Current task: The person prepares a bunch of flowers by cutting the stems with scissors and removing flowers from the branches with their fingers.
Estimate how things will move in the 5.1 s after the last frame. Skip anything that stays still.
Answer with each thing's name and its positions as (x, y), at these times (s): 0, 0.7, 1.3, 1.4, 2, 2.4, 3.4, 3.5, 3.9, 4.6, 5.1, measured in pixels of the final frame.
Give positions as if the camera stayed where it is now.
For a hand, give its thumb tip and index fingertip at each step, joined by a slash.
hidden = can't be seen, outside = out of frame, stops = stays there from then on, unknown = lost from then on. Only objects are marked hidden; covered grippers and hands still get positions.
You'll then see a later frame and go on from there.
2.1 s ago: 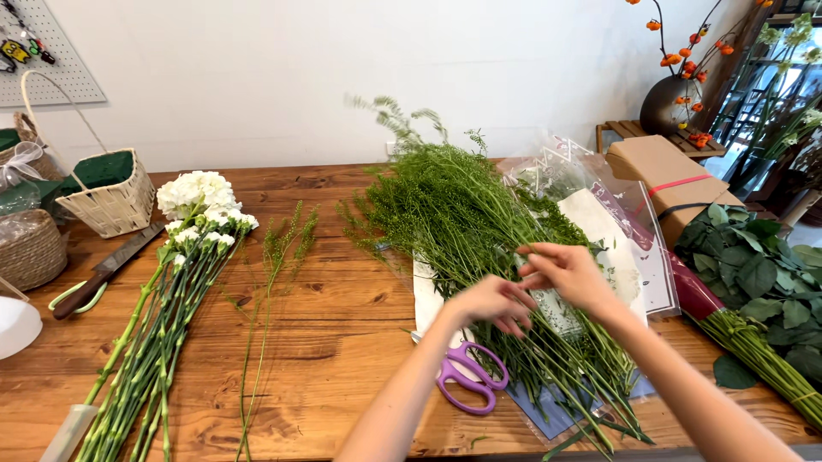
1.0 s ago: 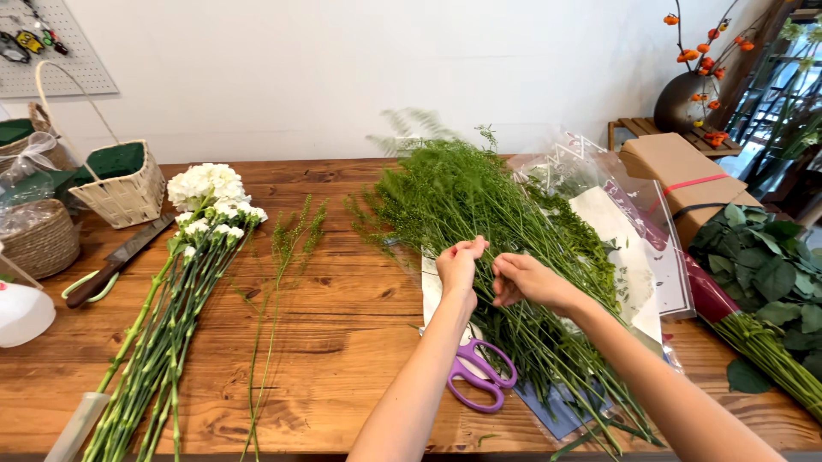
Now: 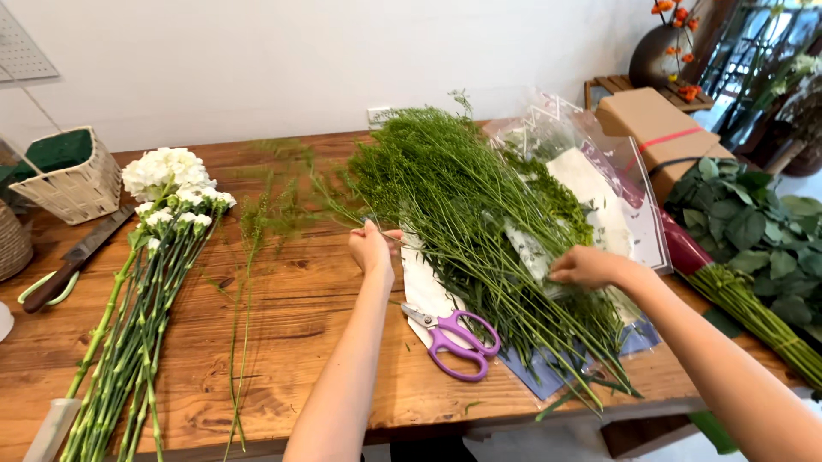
thin green pennycress sprig: (401, 241) (487, 233) (505, 230) (499, 217) (466, 220) (481, 222) (454, 262) (456, 268) (462, 301) (431, 265) (419, 252)
left hand: (368, 220)/(373, 230) (488, 214)/(485, 237) (515, 241)/(512, 260) (479, 242)/(475, 257) (428, 195)/(437, 202) (501, 258)/(504, 269) (455, 232)/(465, 245) (447, 228)/(460, 244) (390, 216)/(392, 233) (424, 212)/(433, 217) (428, 217)/(431, 234)
right hand: (549, 277)/(552, 282) (492, 243)/(483, 241) (507, 233)/(500, 231) (512, 229)/(506, 224) (504, 240)/(504, 244) (483, 235)/(481, 220) (457, 265)/(452, 268) (461, 271)/(453, 273) (475, 311)/(469, 309) (442, 267)/(437, 261) (415, 243)/(407, 241)

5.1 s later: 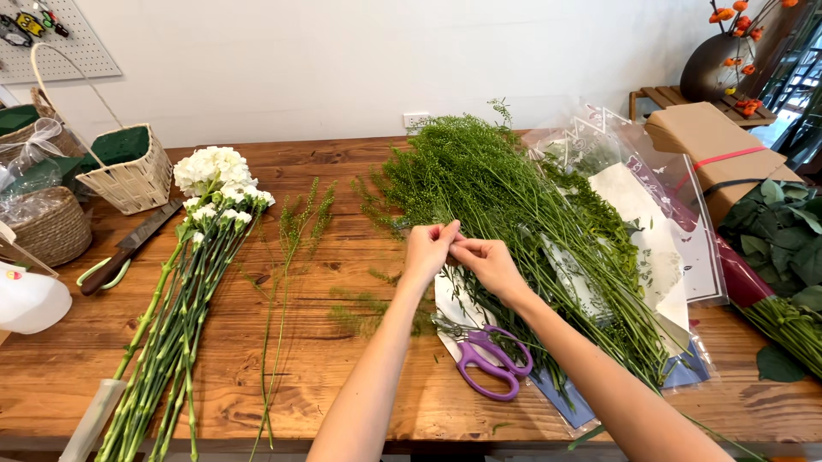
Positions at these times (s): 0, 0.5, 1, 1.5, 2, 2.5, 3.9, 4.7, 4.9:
thin green pennycress sprig: (451, 257) (451, 282) (466, 305) (487, 276) (489, 256) (491, 253) (468, 263) (475, 263) (468, 256)
left hand: (461, 223)/(463, 240) (450, 221)/(463, 238) (450, 202)/(460, 219) (482, 266)/(474, 273) (485, 222)/(461, 224) (454, 225)/(455, 231) (466, 209)/(485, 228) (461, 188)/(470, 202) (369, 180)/(386, 192)
right hand: (447, 248)/(439, 245) (450, 288)/(447, 287) (473, 320)/(470, 319) (507, 276)/(504, 277) (514, 276)/(506, 272) (521, 273)/(513, 269) (482, 296)/(489, 289) (489, 285)/(485, 278) (501, 278)/(495, 271)

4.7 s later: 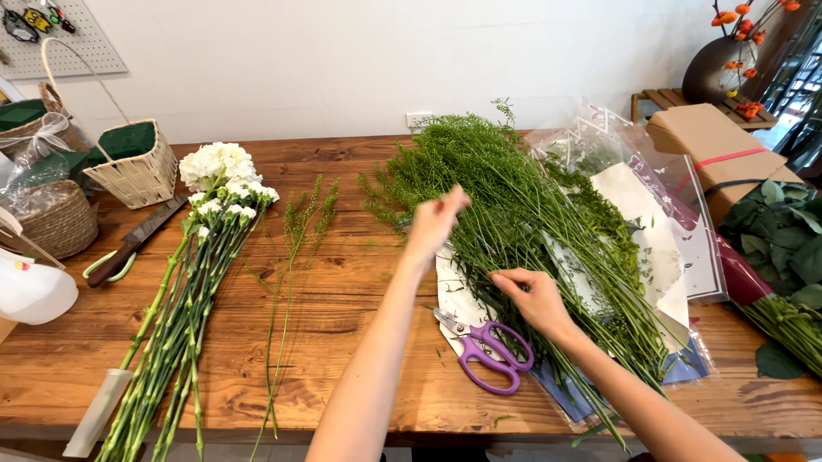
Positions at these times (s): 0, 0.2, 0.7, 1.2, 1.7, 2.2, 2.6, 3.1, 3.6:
thin green pennycress sprig: (478, 259) (471, 252) (451, 245) (448, 237) (456, 243) (458, 243) (474, 247) (471, 260) (475, 275)
left hand: (466, 184)/(474, 198) (375, 175)/(391, 188) (436, 209)/(438, 212) (400, 178)/(389, 181) (462, 221)/(458, 226) (459, 223)/(459, 228) (469, 248)/(468, 236) (476, 244)/(474, 244) (471, 224)/(456, 214)
right hand: (492, 281)/(488, 274) (504, 274)/(498, 267) (496, 283)/(509, 274) (451, 242)/(449, 239) (482, 245)/(465, 237) (467, 247)/(459, 250) (483, 254)/(474, 250) (475, 270)/(471, 272) (485, 292)/(484, 289)

